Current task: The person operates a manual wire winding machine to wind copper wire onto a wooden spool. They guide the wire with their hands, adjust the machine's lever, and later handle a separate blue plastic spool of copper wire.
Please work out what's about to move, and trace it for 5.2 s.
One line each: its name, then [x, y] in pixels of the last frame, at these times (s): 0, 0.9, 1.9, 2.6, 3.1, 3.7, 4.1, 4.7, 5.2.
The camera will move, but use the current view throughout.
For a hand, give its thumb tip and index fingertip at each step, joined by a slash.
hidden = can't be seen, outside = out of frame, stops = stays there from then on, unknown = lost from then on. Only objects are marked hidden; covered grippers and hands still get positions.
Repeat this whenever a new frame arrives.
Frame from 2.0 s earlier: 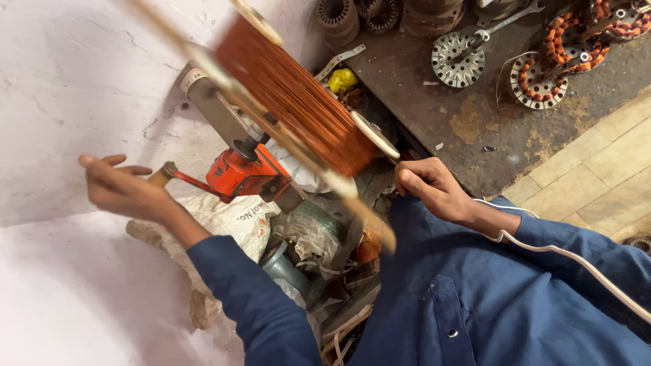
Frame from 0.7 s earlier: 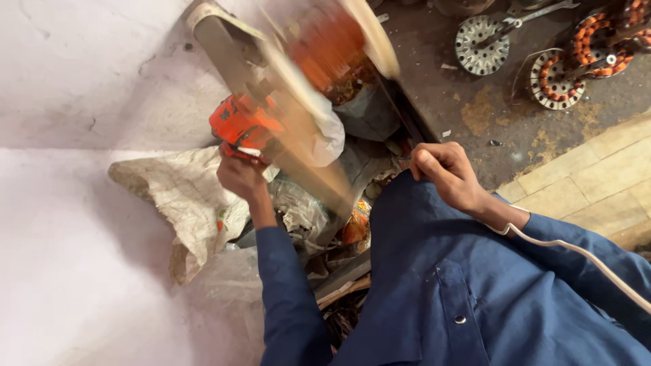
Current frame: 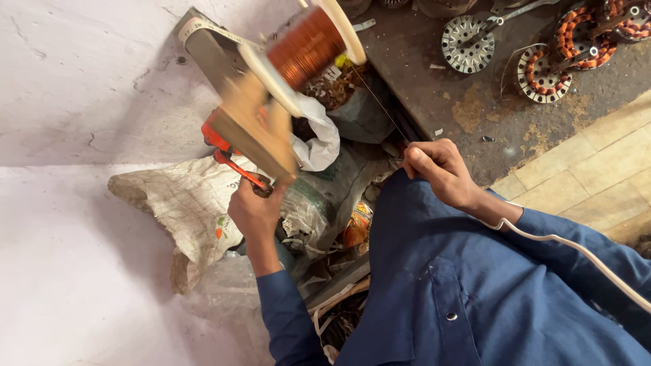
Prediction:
wooden winding frame with spools and copper coil: [285, 86] [301, 59] [276, 41] [284, 64] [273, 71] [246, 53] [272, 67] [301, 90] [291, 83]
orange crank with wooden handle: [256, 185] [257, 201] stops
left hand: [291, 175]/[265, 186] [354, 127]/[397, 127] [372, 105]/[372, 119] [351, 131]/[355, 159] [313, 198]/[312, 200] [340, 111]/[319, 82] [347, 125]/[315, 96] [321, 94]/[317, 92] [302, 90]/[316, 111]
right hand: [411, 150]/[416, 174] [421, 160]/[435, 184] [319, 41]/[309, 33] [314, 42]/[315, 58] [315, 63]/[314, 58] [316, 87]/[312, 67] [313, 78]/[308, 72] [378, 156]/[373, 112] [543, 155]/[547, 150]

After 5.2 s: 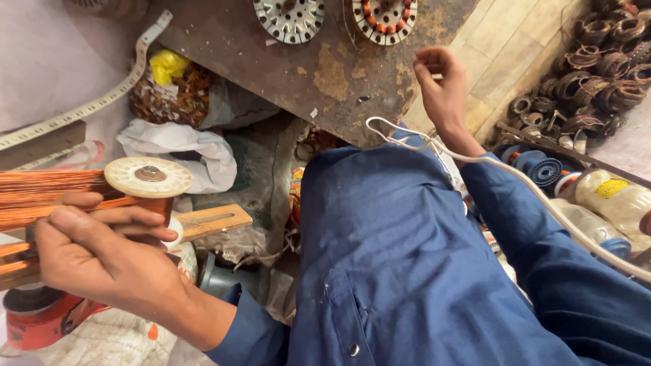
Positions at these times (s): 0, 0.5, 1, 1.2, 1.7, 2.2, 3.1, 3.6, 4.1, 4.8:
wooden winding frame with spools and copper coil: [36, 213] [3, 204] outside outside outside outside outside outside outside outside
left hand: [58, 211]/[106, 210] [54, 185]/[113, 185] [83, 165]/[130, 160] [73, 162]/[114, 140] [68, 148]/[108, 130] [69, 131]/[101, 107] [57, 155]/[114, 123] [57, 153]/[117, 133] [46, 146]/[110, 129] [36, 139]/[99, 115]
right hand: [417, 66]/[419, 59] outside outside outside [40, 121]/[26, 113] [39, 118]/[52, 128] [53, 116]/[66, 135] [75, 124]/[51, 119] [58, 132]/[20, 140] [29, 119]/outside

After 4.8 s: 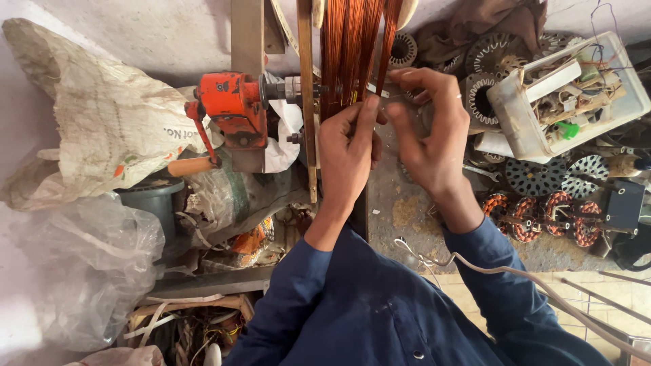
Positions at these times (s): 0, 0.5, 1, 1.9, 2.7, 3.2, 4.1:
wooden winding frame with spools and copper coil: [351, 51] [356, 59] [358, 58] [367, 41] [381, 61] [378, 64] [377, 67]
left hand: [373, 102]/[387, 124] [373, 104]/[386, 124] [376, 100]/[386, 123] [378, 101]/[393, 120] [382, 133]/[381, 101] [393, 143]/[377, 101] [381, 140]/[377, 100]
right hand: [396, 104]/[409, 87] [386, 91]/[410, 80] [395, 104]/[396, 97] [401, 100]/[405, 91] [396, 106]/[387, 105] [396, 116]/[405, 96] [395, 114]/[401, 104]

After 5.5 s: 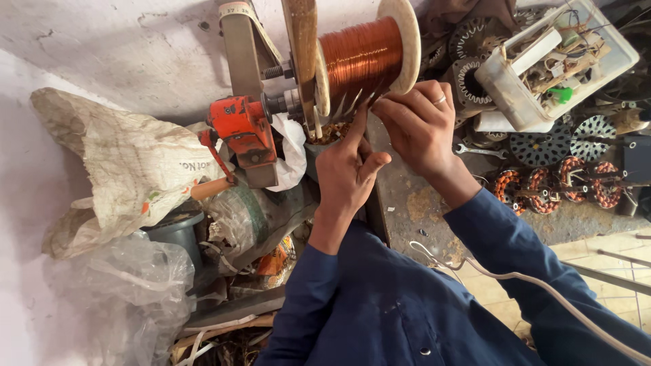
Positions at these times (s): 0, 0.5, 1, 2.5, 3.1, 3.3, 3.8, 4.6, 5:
wooden winding frame with spools and copper coil: [351, 71] [350, 71] [350, 68] [358, 68] [361, 71] [355, 73] [354, 74] [362, 65] [336, 70]
left hand: [391, 157]/[364, 100] [372, 130]/[363, 102] [371, 116]/[366, 97] [365, 111]/[364, 102] [367, 114]/[368, 101] [366, 115]/[367, 102] [366, 115]/[363, 104] [364, 118]/[366, 106] [348, 110]/[359, 110]
right hand: [378, 109]/[380, 99] [385, 127]/[385, 124] [386, 116]/[388, 104] [377, 96]/[384, 72] [383, 101]/[397, 65] [380, 100]/[393, 62] [369, 96]/[379, 62] [377, 109]/[382, 68] [373, 121]/[379, 73]

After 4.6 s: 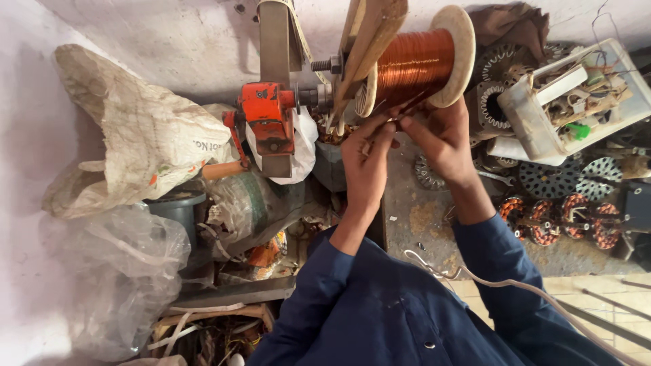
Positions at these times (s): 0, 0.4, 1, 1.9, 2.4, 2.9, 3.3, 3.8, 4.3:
wooden winding frame with spools and copper coil: [397, 73] [366, 75] [344, 75] [354, 73] [351, 75] [335, 75] [334, 77] [338, 75] [339, 72]
left hand: [389, 126]/[393, 115] [375, 116]/[385, 117] [376, 120]/[379, 111] [393, 144]/[386, 113] [372, 149]/[384, 111] [382, 154]/[377, 112] [378, 158]/[377, 112] [385, 155]/[379, 111] [384, 153]/[378, 110]
right hand: [405, 119]/[417, 80] [399, 130]/[414, 84] [394, 127]/[401, 115] [395, 127]/[399, 116] [392, 120]/[399, 115] [407, 122]/[413, 107] [393, 125]/[398, 115] [399, 126]/[412, 106] [385, 121]/[383, 120]

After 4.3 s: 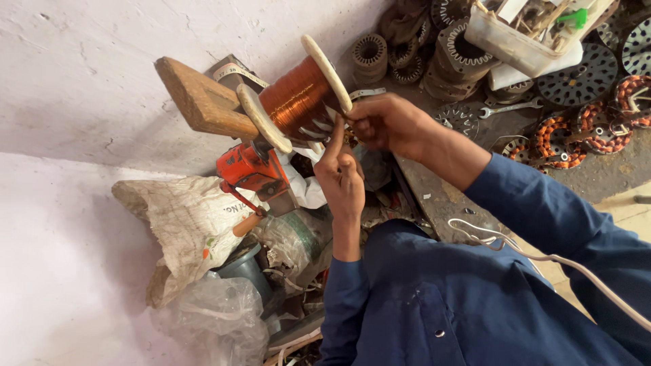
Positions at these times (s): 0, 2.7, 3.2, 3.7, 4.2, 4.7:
wooden winding frame with spools and copper coil: [290, 102] [288, 105] [323, 132] [311, 133] stops
thin copper wire strand: hidden hidden hidden [374, 207] [361, 185] [364, 192]
left hand: [343, 156]/[338, 115] [336, 149]/[306, 137] [333, 236]/[357, 210] [312, 224]/[354, 253] [398, 217]/[399, 228] [397, 211]/[381, 229]
right hand: [348, 122]/[347, 120] [389, 136]/[383, 134] [370, 214]/[371, 204] [395, 248]/[390, 265] [408, 228]/[405, 238] [401, 213]/[406, 219]

